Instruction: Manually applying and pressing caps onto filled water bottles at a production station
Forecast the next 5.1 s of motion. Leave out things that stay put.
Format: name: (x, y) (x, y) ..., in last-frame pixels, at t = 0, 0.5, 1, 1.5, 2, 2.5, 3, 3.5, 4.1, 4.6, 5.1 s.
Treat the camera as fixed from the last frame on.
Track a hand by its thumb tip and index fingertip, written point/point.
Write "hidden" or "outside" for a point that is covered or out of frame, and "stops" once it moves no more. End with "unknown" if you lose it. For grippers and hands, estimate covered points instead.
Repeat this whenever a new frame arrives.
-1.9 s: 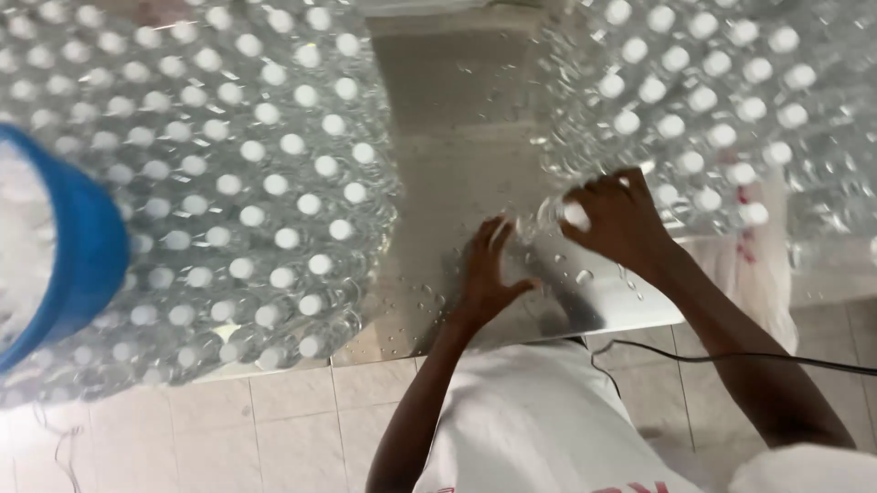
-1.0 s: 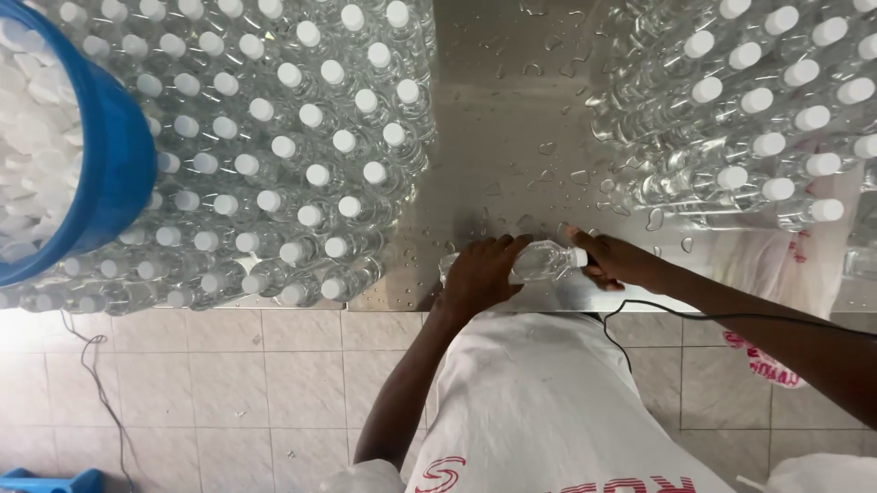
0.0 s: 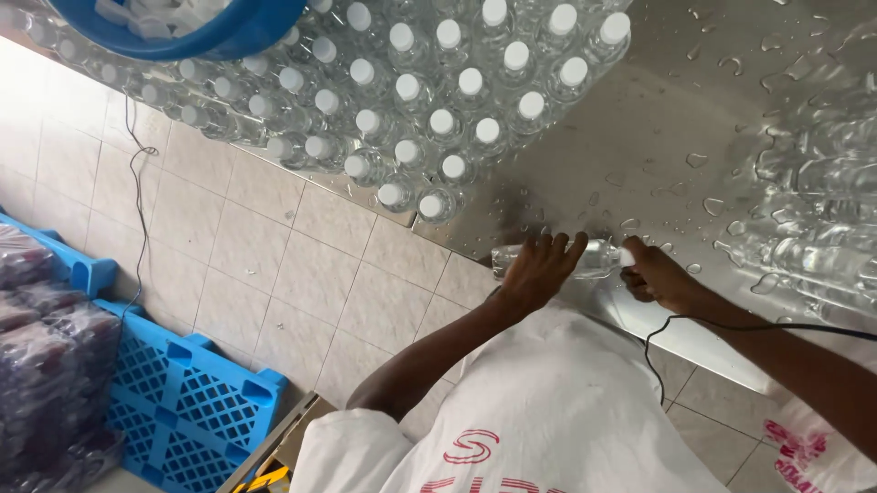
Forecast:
clear water bottle with white cap: (562, 259) (498, 233) (484, 208) stops
clear water bottle with white cap: hidden hidden outside (734, 195) (637, 254) (604, 298) (617, 252) (519, 198) (516, 175) stops
clear water bottle with white cap: hidden hidden hidden hidden hidden hidden hidden hidden (833, 192) (620, 280) (609, 280)
left hand: (560, 274)/(581, 238) (499, 232)/(478, 210) (516, 225)/(521, 210) (690, 262)/(689, 167) (625, 285)/(646, 233) (591, 324)/(626, 313) (597, 269)/(639, 238) (540, 224)/(534, 198) (648, 250)/(647, 217) (627, 315)/(647, 258) (597, 309)/(624, 252)
right hand: (618, 240)/(630, 269) (485, 232)/(484, 201) outside (760, 203)/(780, 172) (689, 236)/(698, 237) (678, 308)/(689, 288) (674, 254)/(672, 268) (508, 194)/(512, 154) (855, 192)/outside (686, 294)/(686, 266) (663, 293)/(668, 265)

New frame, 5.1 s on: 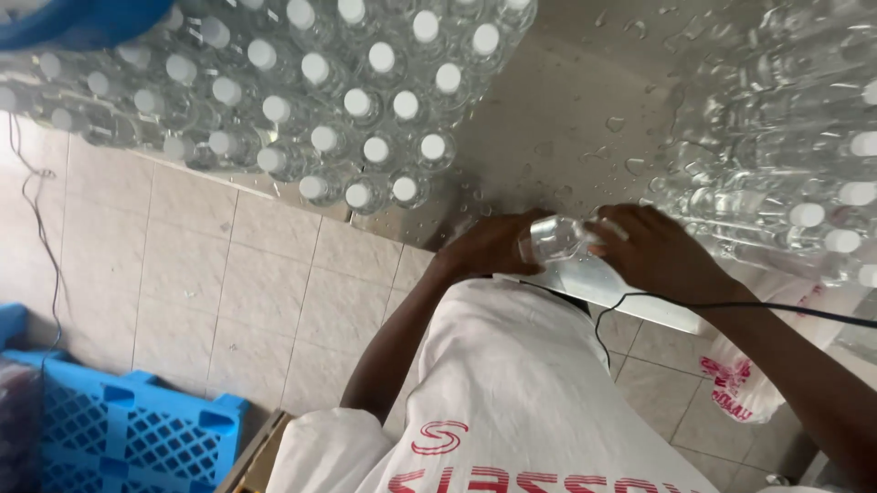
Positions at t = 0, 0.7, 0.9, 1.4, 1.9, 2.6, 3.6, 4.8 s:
clear water bottle with white cap: (543, 242) (512, 286) (511, 256) (424, 264) (404, 225) stops
clear water bottle with white cap: hidden hidden hidden hidden (779, 154) (676, 184) (597, 188) (577, 278)
left hand: (537, 273)/(556, 215) (516, 311)/(534, 282) (507, 265)/(529, 231) (443, 259)/(401, 239) (448, 259)/(422, 244) (648, 243)/(648, 156) (593, 225)/(584, 181) (554, 303)/(588, 291)
right hand: (593, 248)/(595, 221) (576, 251)/(577, 258) (555, 231)/(562, 260) (412, 271)/(411, 243) (757, 145)/(780, 131) (691, 179)/(704, 146) (654, 157)/(633, 127) (632, 283)/(642, 253)

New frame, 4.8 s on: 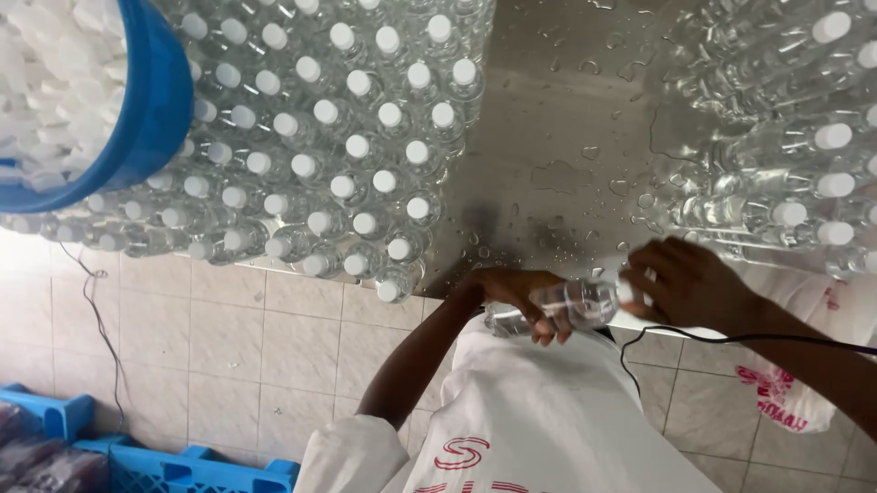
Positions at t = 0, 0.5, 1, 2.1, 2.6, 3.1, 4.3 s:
clear water bottle with white cap: (559, 307) (568, 245) (467, 190) (456, 180) stops
clear water bottle with white cap: hidden hidden hidden (608, 219) (598, 272) (579, 269) (479, 151)
left hand: (548, 332)/(583, 314) (553, 261)/(585, 222) (467, 221)/(480, 199) (593, 276)/(605, 213) (574, 311)/(595, 276) (557, 282)/(581, 247) (601, 227)/(589, 181)
right hand: (622, 300)/(627, 270) (615, 226)/(630, 251) (456, 185)/(457, 156) (650, 217)/(652, 177) (650, 266)/(662, 246) (627, 252)/(645, 283) (734, 207)/(761, 202)

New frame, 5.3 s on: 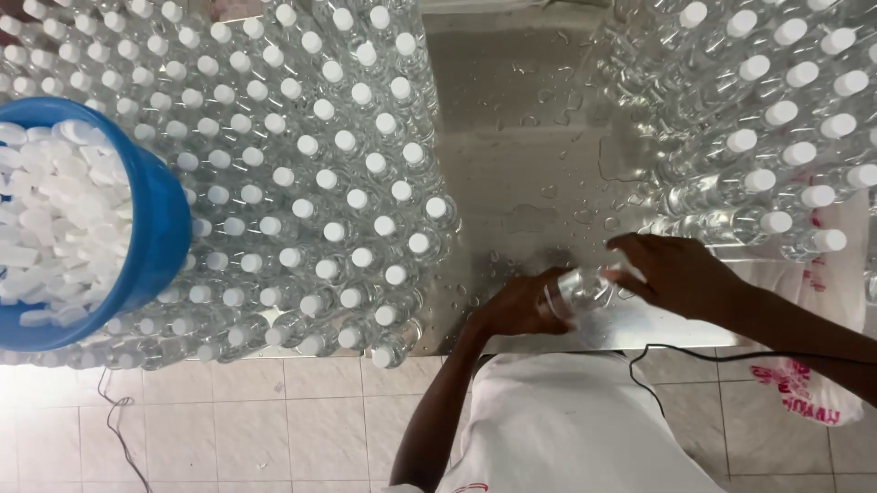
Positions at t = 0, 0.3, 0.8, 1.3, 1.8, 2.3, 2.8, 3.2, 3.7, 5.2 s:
clear water bottle with white cap: (565, 297) (558, 330) (563, 231) (441, 131) (432, 128) stops
clear water bottle with white cap: hidden hidden hidden hidden (642, 41) (592, 157) (556, 307) (568, 306) (560, 356) outside
left hand: (570, 332)/(577, 268) (555, 360)/(578, 330) (562, 266)/(551, 214) (492, 377)/(485, 352) (587, 268)/(599, 253) (584, 242)/(563, 190) (557, 345)/(559, 279) (559, 346)/(571, 279) (543, 381)/(581, 337) (551, 279)/(530, 243)
right hand: (613, 281)/(621, 261) (619, 296)/(626, 300) (580, 209)/(584, 204) (423, 132)/(424, 112) (641, 56)/(644, 49) (607, 140)/(623, 120) (599, 296)/(601, 277) (626, 308)/(618, 274) (617, 336)/(615, 312) outside

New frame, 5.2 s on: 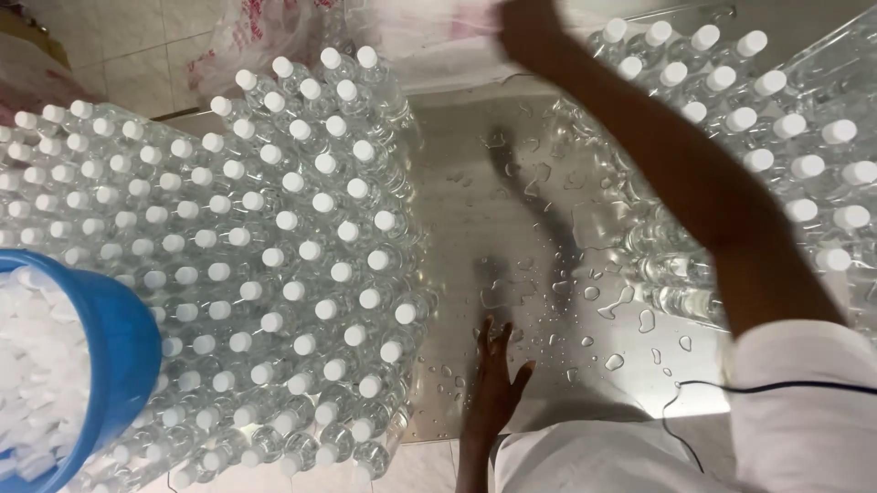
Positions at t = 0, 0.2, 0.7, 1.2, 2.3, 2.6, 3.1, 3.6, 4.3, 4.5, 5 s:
clear water bottle with white cap: hidden (591, 76) (504, 274) (549, 373) (561, 398) (545, 439) (556, 340) (447, 173) (393, 125) stops
clear water bottle with white cap: hidden hidden hidden hidden hidden hidden hidden hidden (604, 106) (561, 181) (532, 385)
left hand: (531, 363)/(508, 324) (524, 361)/(507, 322) (538, 341)/(475, 281) (557, 422)/(552, 345) (553, 446)/(568, 376) (541, 480)/(568, 420) (549, 342)/(573, 326) (525, 321)/(480, 275) (544, 355)/(528, 316) (550, 345)/(528, 303) (544, 417)/(549, 357)
right hand: (484, 42)/(497, 40) (588, 48)/(617, 19) (520, 263)/(511, 236) (593, 371)/(588, 338) (616, 404)/(599, 367) (609, 457)/(600, 417) (599, 324)/(622, 347) (422, 156)/(436, 139) (608, 82)/(623, 68) (574, 161)/(575, 141) (575, 366)/(569, 339)

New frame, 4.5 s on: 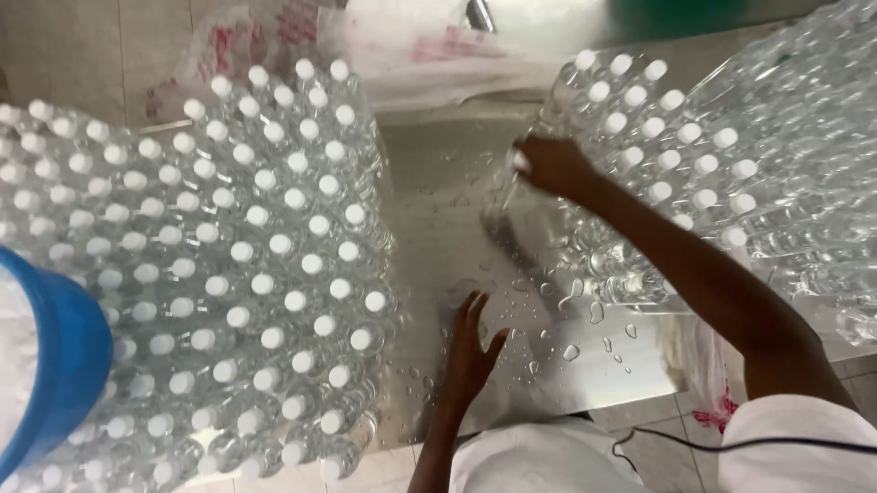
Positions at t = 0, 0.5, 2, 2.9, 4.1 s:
clear water bottle with white cap: (507, 186) (489, 366) (407, 205) (371, 195) (371, 195)
clear water bottle with white cap: hidden hidden (565, 98) (522, 143) (514, 378)
left hand: (505, 331)/(483, 294) (502, 398)/(505, 343) (496, 337)/(459, 292) (499, 338)/(482, 305) (521, 405)/(520, 342)
right hand: (517, 167)/(517, 150) (525, 332)/(519, 312) (384, 191)/(398, 174) (520, 112)/(528, 102) (567, 359)/(559, 333)

